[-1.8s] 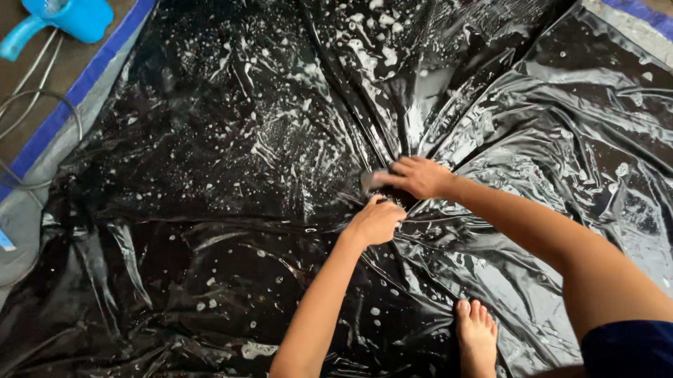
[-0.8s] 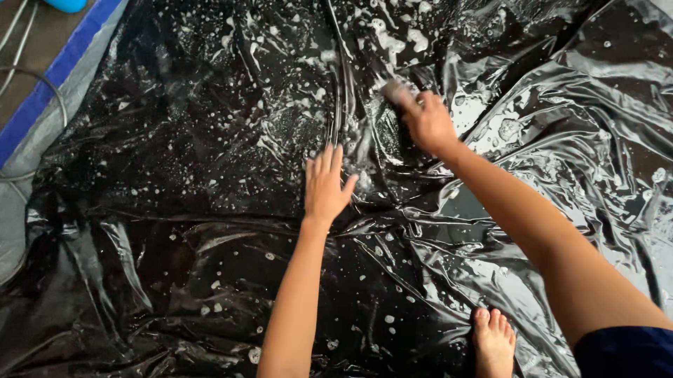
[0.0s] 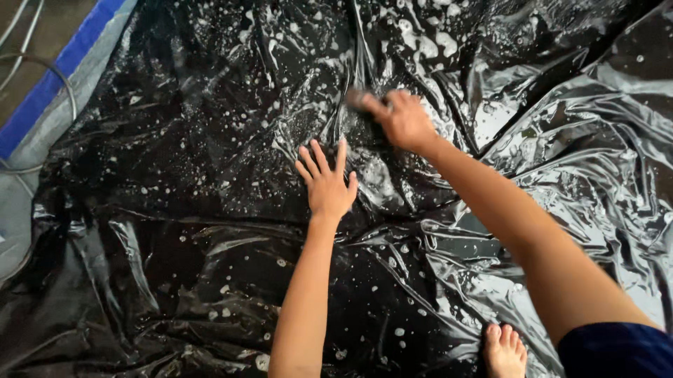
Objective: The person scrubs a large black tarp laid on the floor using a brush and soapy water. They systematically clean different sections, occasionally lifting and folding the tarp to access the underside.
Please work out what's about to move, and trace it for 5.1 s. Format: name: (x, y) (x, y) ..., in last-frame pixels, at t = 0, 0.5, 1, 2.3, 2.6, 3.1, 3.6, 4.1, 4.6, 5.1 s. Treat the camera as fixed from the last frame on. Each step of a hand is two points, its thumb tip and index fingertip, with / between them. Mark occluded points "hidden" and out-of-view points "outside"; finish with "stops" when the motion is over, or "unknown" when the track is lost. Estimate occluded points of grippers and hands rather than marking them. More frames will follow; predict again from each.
small translucent brown scrub brush: (364, 102) (392, 68) (362, 110) (453, 91) (436, 133) (427, 151) (417, 159) (426, 162) (430, 152) (416, 182)
left hand: (354, 181)/(339, 145) (397, 199)/(360, 147) (397, 203)/(361, 149) (396, 201)/(359, 146) (397, 198)/(363, 145) (415, 226)/(403, 185) (415, 226)/(403, 193) stops
right hand: (372, 119)/(357, 97) (379, 108)/(366, 86) (379, 123)/(355, 114) (452, 112)/(446, 85) (441, 155)/(431, 133) (429, 177)/(417, 148) (426, 190)/(408, 159) (434, 185)/(418, 159) (434, 179)/(422, 149) (427, 204)/(405, 183)

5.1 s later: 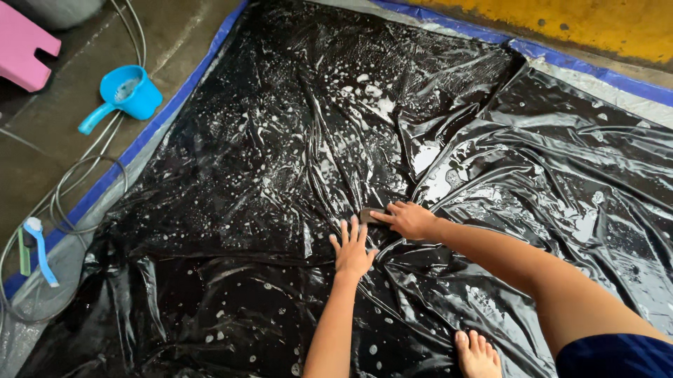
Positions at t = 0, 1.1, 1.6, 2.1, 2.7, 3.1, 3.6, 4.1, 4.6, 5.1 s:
small translucent brown scrub brush: (374, 216) (375, 216) (373, 215) (373, 214) (384, 195) (391, 188) (393, 176) (412, 165) (411, 185) (438, 138)
left hand: (378, 256)/(366, 227) (380, 249)/(368, 230) (379, 247)/(366, 228) (387, 244)/(371, 226) (400, 244)/(380, 214) (405, 245)/(381, 212) (404, 245)/(380, 212) (415, 235)/(405, 203) (432, 239)/(406, 205) (435, 230)/(404, 207)
right hand: (387, 234)/(365, 218) (387, 233)/(365, 217) (388, 234)/(367, 217) (385, 236)/(374, 216) (392, 209)/(384, 196) (401, 197)/(395, 195) (403, 183)/(404, 184) (412, 180)/(407, 169) (417, 197)/(410, 192) (437, 154)/(439, 139)

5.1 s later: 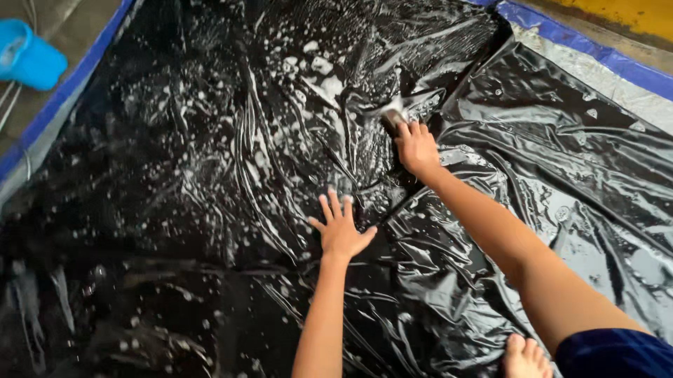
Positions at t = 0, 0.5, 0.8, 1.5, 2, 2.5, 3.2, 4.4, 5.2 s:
small translucent brown scrub brush: (395, 123) (370, 188) (381, 173) (383, 168) (391, 182) (391, 182) (391, 182) (375, 144) (383, 90)
large glossy black tarp: (363, 215) (363, 215) (363, 215) (363, 215) (379, 209) (392, 211) (399, 216) (384, 210) (384, 210)
left hand: (375, 235)/(347, 204) (385, 238)/(371, 219) (378, 231)/(375, 220) (371, 227)/(369, 219) (420, 222)/(418, 215) (423, 226)/(423, 215) (443, 227)/(442, 220) (404, 216)/(374, 179) (401, 232)/(374, 183)
right hand: (391, 143)/(396, 124) (375, 203)/(367, 192) (375, 190)/(374, 174) (382, 188)/(380, 175) (409, 211)/(403, 167) (433, 205)/(432, 204) (467, 180)/(447, 162) (381, 159)/(364, 147) (378, 99)/(382, 98)

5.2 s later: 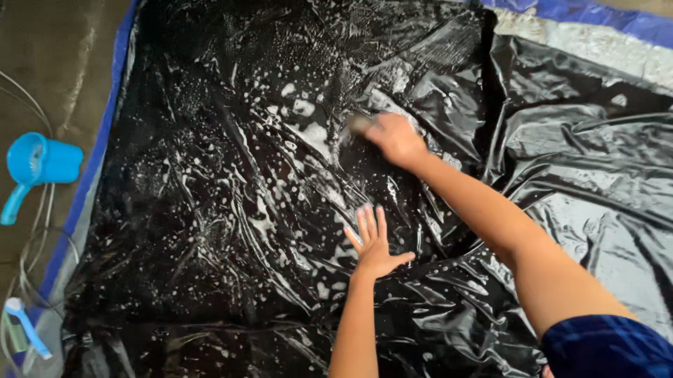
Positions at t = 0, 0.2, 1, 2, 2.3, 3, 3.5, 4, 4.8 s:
small translucent brown scrub brush: (366, 127) (383, 170) (426, 146) (453, 167) (454, 208) (468, 153) (466, 93) (454, 100) (456, 106)
large glossy black tarp: (389, 247) (389, 247) (389, 247) (389, 247) (389, 247) (389, 247) (389, 247) (389, 247) (408, 240)
left hand: (416, 263)/(380, 214) (417, 263)/(380, 213) (415, 223)/(383, 193) (423, 221)/(406, 193) (427, 204)/(432, 172) (447, 167)/(439, 155) (457, 160)/(449, 129) (459, 170)/(443, 150) (530, 167)/(514, 138)
right hand: (363, 137)/(368, 133) (393, 184)/(372, 175) (428, 196)/(416, 188) (463, 184)/(452, 180) (461, 223)/(450, 218) (476, 175)/(468, 161) (463, 118)/(461, 105) (454, 130)/(450, 106) (550, 98)/(555, 78)

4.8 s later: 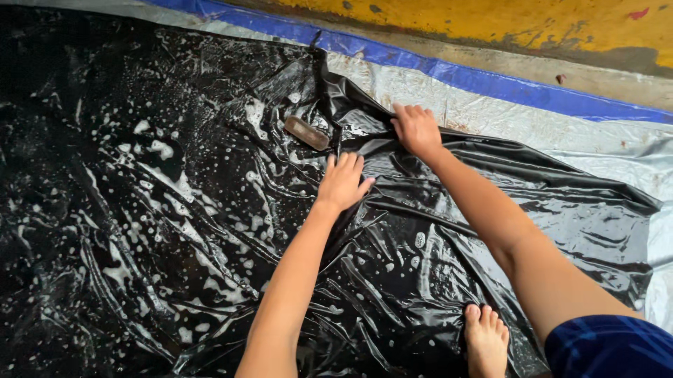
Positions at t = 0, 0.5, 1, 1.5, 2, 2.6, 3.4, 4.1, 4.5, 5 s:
left hand: (379, 185)/(366, 159) (377, 161)/(379, 135) (377, 155)/(379, 155) (382, 160)/(389, 146) (387, 168)/(389, 157) (383, 152)/(388, 147) (381, 147)/(386, 144) (397, 128)/(403, 120) (405, 143)/(419, 118) (419, 145)/(415, 109)
right hand: (389, 124)/(390, 106) (389, 131)/(389, 110) (387, 117)/(398, 103) (418, 72)/(420, 63) (424, 93)/(438, 95) (392, 125)/(392, 120) (397, 158)/(404, 161) (448, 128)/(456, 133) (443, 126)/(445, 119) (471, 97)/(479, 95)

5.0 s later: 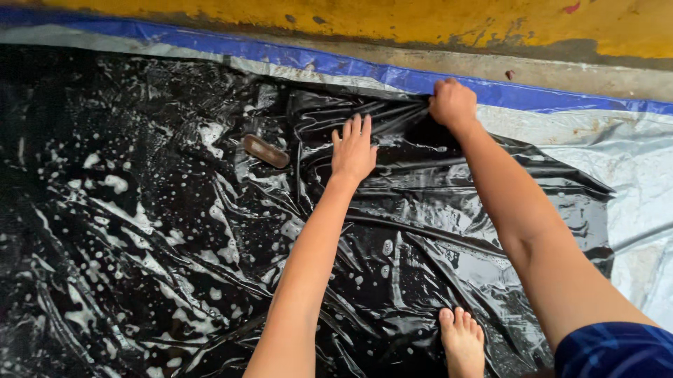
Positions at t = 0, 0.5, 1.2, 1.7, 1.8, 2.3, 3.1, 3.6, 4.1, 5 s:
small translucent brown scrub brush: (266, 151) (266, 151) (266, 151) (266, 151) (266, 151) (259, 147) (273, 128) (288, 81) (285, 107) (337, 79)
large glossy black tarp: (252, 273) (251, 272) (250, 279) (252, 274) (250, 273) (236, 277) stops
left hand: (380, 152)/(372, 116) (372, 174)/(357, 149) (354, 199)/(336, 165) (358, 202)/(342, 170) (355, 209)/(345, 173) (310, 217)/(292, 189) (308, 183)/(288, 158) (309, 191)/(291, 165) stops
right hand: (427, 99)/(434, 96) (395, 100)/(402, 99) (344, 128)/(372, 84) (325, 158)/(317, 103) (330, 158)/(321, 100) (267, 168)/(252, 141) (290, 145)/(269, 133) (297, 97)/(277, 77) (307, 75)/(293, 49) (342, 100)/(333, 76)

